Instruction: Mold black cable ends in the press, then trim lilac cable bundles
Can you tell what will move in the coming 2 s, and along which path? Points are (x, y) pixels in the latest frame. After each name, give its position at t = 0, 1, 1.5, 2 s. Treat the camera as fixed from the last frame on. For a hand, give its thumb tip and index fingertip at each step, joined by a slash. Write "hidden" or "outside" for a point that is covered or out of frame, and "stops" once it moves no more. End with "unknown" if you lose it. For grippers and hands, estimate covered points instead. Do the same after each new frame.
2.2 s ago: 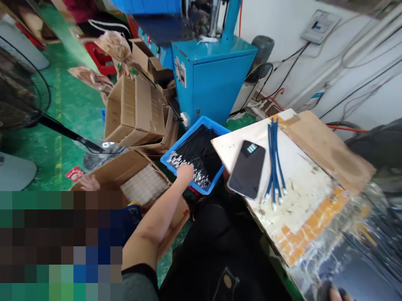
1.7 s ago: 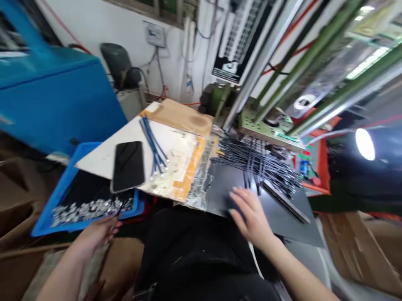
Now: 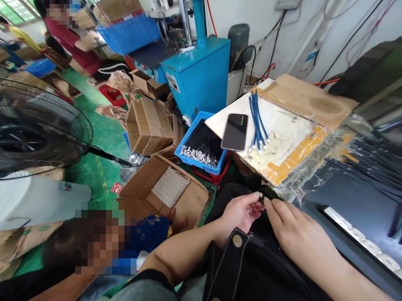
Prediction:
slotted metal jig bar: (364, 243) (364, 243) (364, 243) (350, 233)
left hand: (260, 193)/(262, 195) (201, 150)/(199, 149) (208, 149)/(204, 150) (207, 162)/(203, 159)

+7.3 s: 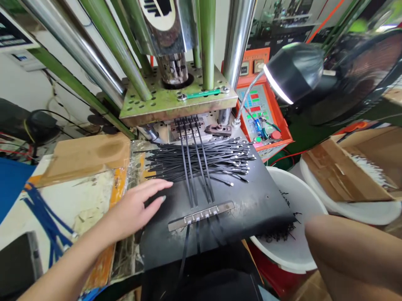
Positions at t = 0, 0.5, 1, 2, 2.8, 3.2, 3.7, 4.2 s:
slotted metal jig bar: (202, 216) (202, 216) (202, 216) (202, 216) (202, 216) (203, 215) (189, 127) (186, 130)
slotted metal jig bar: (188, 124) (187, 129) (180, 156) (232, 185) (238, 187) stops
small bunch of black cables: (201, 239) (201, 239) (201, 239) (201, 239) (201, 239) (206, 236) (198, 177) (196, 171)
small bunch of black cables: (196, 163) (198, 170) (173, 183) (228, 211) hidden hidden hidden hidden

